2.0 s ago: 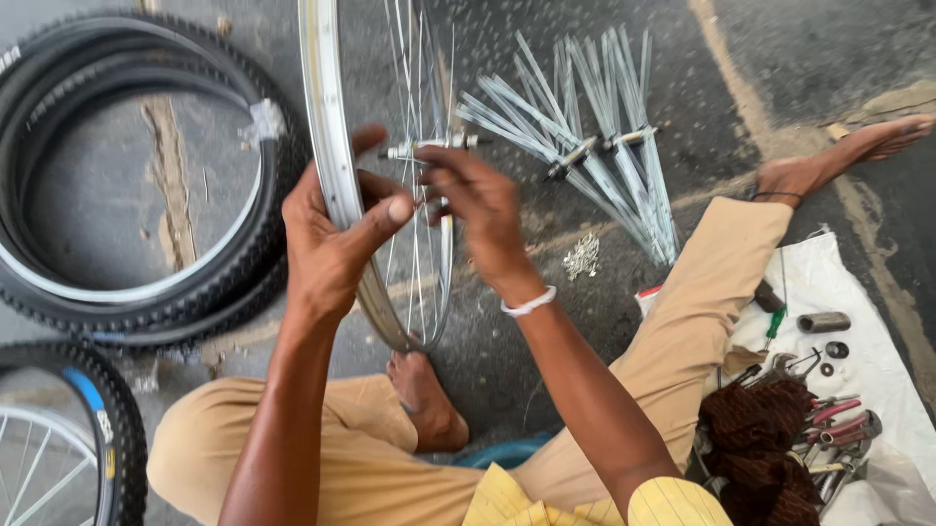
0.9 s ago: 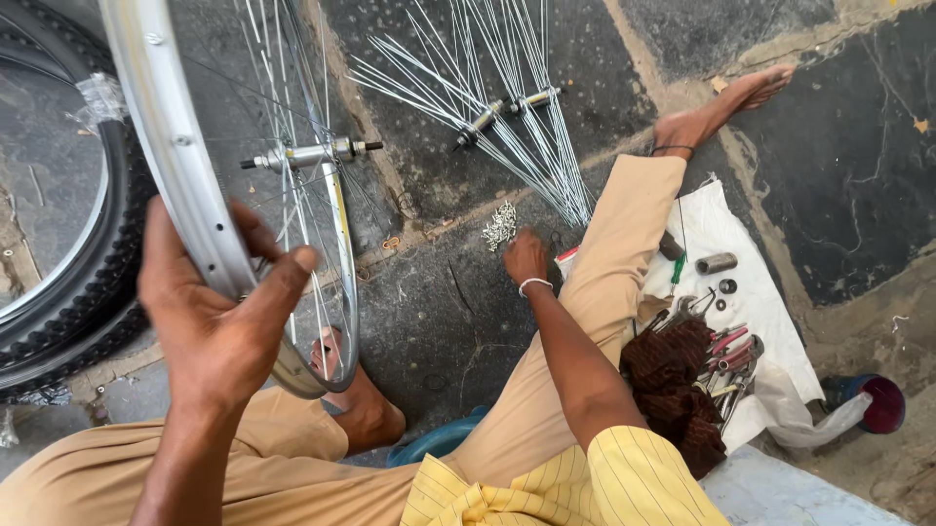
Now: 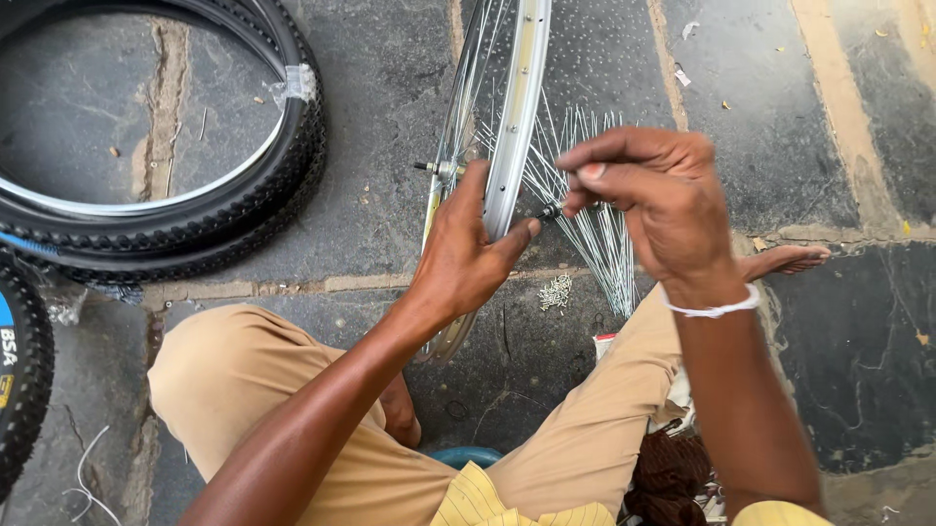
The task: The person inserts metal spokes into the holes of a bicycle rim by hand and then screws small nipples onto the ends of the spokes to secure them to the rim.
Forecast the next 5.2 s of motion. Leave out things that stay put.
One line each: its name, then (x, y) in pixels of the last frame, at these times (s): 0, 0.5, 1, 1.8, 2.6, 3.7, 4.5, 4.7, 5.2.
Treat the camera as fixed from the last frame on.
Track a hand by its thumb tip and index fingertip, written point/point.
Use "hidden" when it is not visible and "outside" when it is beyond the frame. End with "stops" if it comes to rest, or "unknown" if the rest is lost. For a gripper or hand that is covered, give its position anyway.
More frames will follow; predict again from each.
silver bicycle rim with hub and spokes: (494, 161) (481, 145) (475, 151) (448, 166) (463, 176) (471, 154) (501, 175) stops
left hand: (533, 224)/(506, 183) (541, 216)/(509, 174) (516, 197)/(506, 170) (396, 158)/(392, 129) (399, 174)/(393, 130) (497, 199)/(460, 173) (543, 239)/(513, 197) (550, 240)/(522, 183) (551, 247)/(526, 193)
right hand: (591, 169)/(574, 157) (512, 178)/(502, 130) (520, 173)/(512, 138) (400, 179)/(379, 165) (437, 150)/(390, 172) (554, 332)/(564, 328) (557, 199)/(541, 188) (522, 202)/(503, 166) (516, 206)/(509, 169)

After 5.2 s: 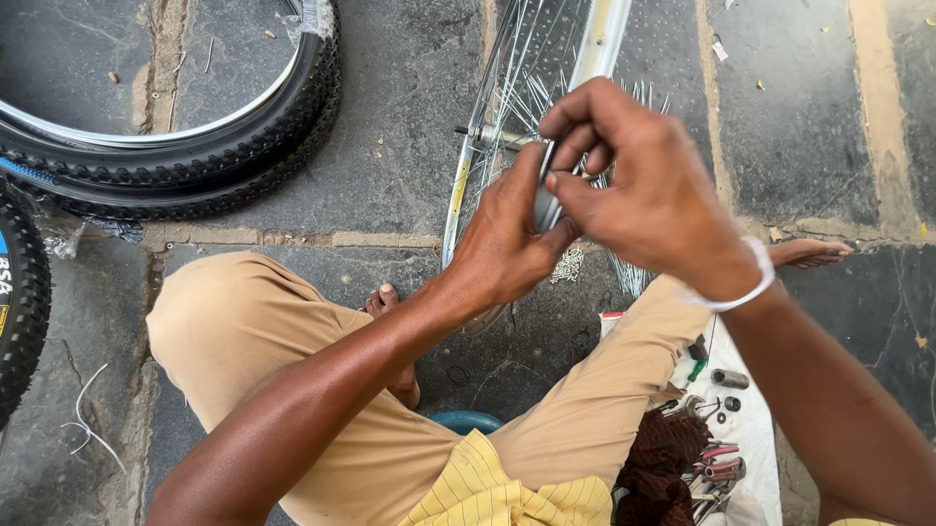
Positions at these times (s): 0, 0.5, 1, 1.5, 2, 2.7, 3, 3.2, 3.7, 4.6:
silver bicycle rim with hub and spokes: (534, 131) (482, 132) (493, 142) (492, 146) (486, 147) (489, 112) (497, 103) (495, 98) (497, 109) (509, 122)
left hand: (583, 220)/(561, 158) (448, 165)/(445, 130) (405, 166)/(399, 134) (403, 172)/(396, 139) (397, 182)/(388, 156) (505, 149)/(455, 88) (505, 163)/(451, 91) (509, 162)/(456, 94) (516, 161)/(468, 95) (525, 169)/(491, 100)
right hand: (554, 172)/(552, 128) (462, 169)/(436, 148) (403, 177)/(385, 160) (400, 181)/(386, 172) (412, 201)/(409, 160) (492, 191)/(483, 168) (452, 161)/(457, 136) (448, 176)/(453, 173) (461, 188)/(468, 191) (484, 179)/(501, 156)

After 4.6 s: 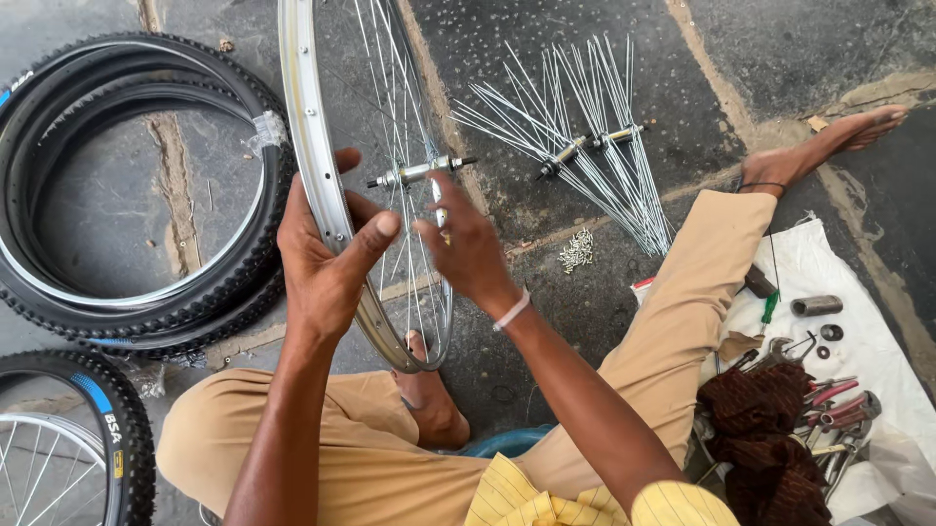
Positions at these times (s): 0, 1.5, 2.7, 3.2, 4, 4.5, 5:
silver bicycle rim with hub and spokes: (369, 172) (376, 150) (368, 186) (362, 184) (381, 174) (379, 175) (327, 183)
left hand: (394, 214)/(353, 157) (415, 192)/(373, 144) (405, 216)/(376, 159) (396, 228)/(360, 199) (438, 222)/(399, 192) (443, 228)/(399, 192) (291, 219)/(305, 198)
right hand: (420, 214)/(431, 184) (443, 184)/(448, 188) (522, 211)/(531, 197) (588, 276)/(593, 270) (402, 194)/(390, 166) (386, 199)/(358, 157) (343, 213)/(327, 227)

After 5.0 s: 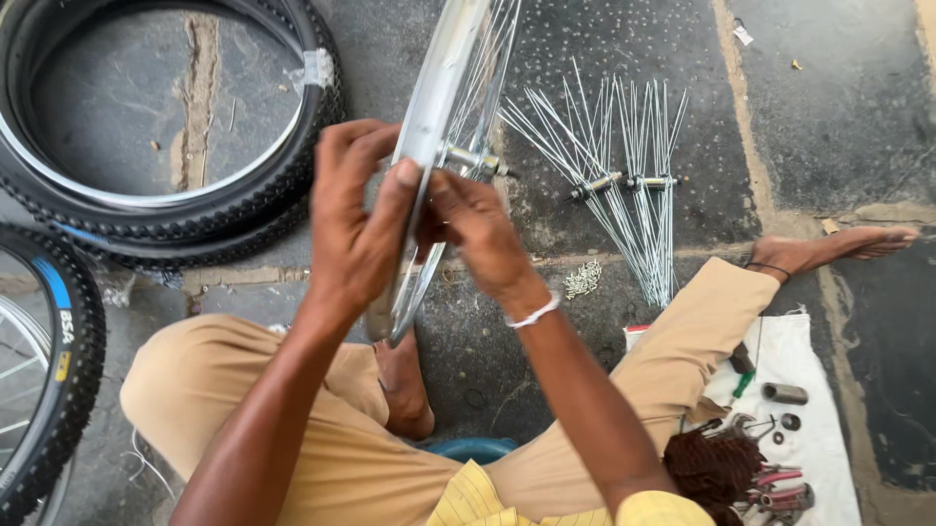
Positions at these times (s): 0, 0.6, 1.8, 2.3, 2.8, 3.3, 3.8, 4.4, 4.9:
silver bicycle rim with hub and spokes: (443, 146) (461, 160) (475, 136) (492, 163) (483, 146) (495, 141) (489, 158) (497, 157) (502, 153)
left hand: (414, 168)/(417, 154) (382, 168)/(389, 140) (455, 218)/(419, 159) (535, 187)/(490, 152) (531, 193)/(493, 178) (540, 205)/(513, 202) (540, 203)/(512, 189) (550, 209)/(515, 201) (554, 198)/(527, 174)
right hand: (444, 179)/(418, 188) (400, 192)/(391, 192) (477, 132)/(459, 66) (623, 305)/(624, 307) (575, 291)/(574, 290) (574, 290)/(580, 281) (581, 295)/(582, 290) (582, 300)/(587, 294) (613, 163)/(598, 158)

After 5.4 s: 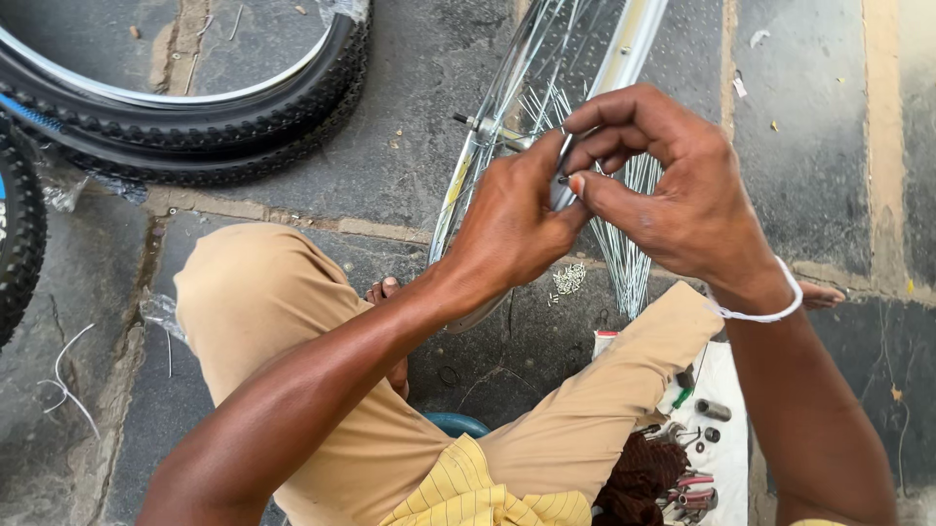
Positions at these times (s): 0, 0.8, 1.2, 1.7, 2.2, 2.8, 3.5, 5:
silver bicycle rim with hub and spokes: (544, 131) (533, 140) (552, 147) (541, 139) (536, 136) (523, 113) (539, 95) (557, 106)
left hand: (584, 200)/(584, 154) (490, 153)/(486, 124) (488, 147)/(479, 122) (476, 140)/(465, 110) (475, 143)/(454, 123) (525, 171)/(484, 138) (542, 189)/(508, 128) (582, 144)/(541, 91)
right hand: (583, 178)/(574, 124) (482, 180)/(472, 135) (478, 164)/(457, 145) (468, 154)/(445, 140) (480, 160)/(481, 126) (499, 221)/(490, 215) (476, 152)/(483, 154) (492, 157)/(486, 178)

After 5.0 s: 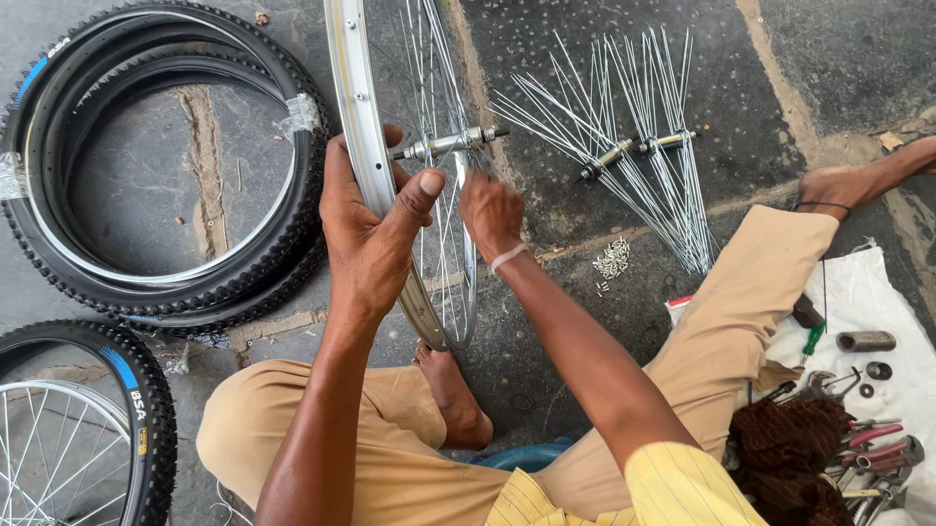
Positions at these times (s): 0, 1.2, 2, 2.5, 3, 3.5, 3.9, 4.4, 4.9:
silver bicycle rim with hub and spokes: (405, 146) (403, 189) (419, 170) (403, 153) (403, 147) (414, 170) (427, 173) (421, 169) (446, 146)
left hand: (439, 174)/(396, 134) (463, 231)/(418, 165) (471, 219)/(433, 190) (477, 223)/(436, 188) (406, 181)/(419, 184) (346, 211)/(343, 174) (337, 215)/(331, 180) (332, 220)/(330, 192) (466, 230)/(430, 173)
right hand: (468, 174)/(475, 194) (631, 258)/(640, 258) (575, 196)/(568, 193) (416, 198)/(383, 150) (442, 146)/(443, 143) (379, 229)/(355, 193) (369, 232)/(347, 216) (372, 210)/(357, 200) (512, 108)/(509, 75)

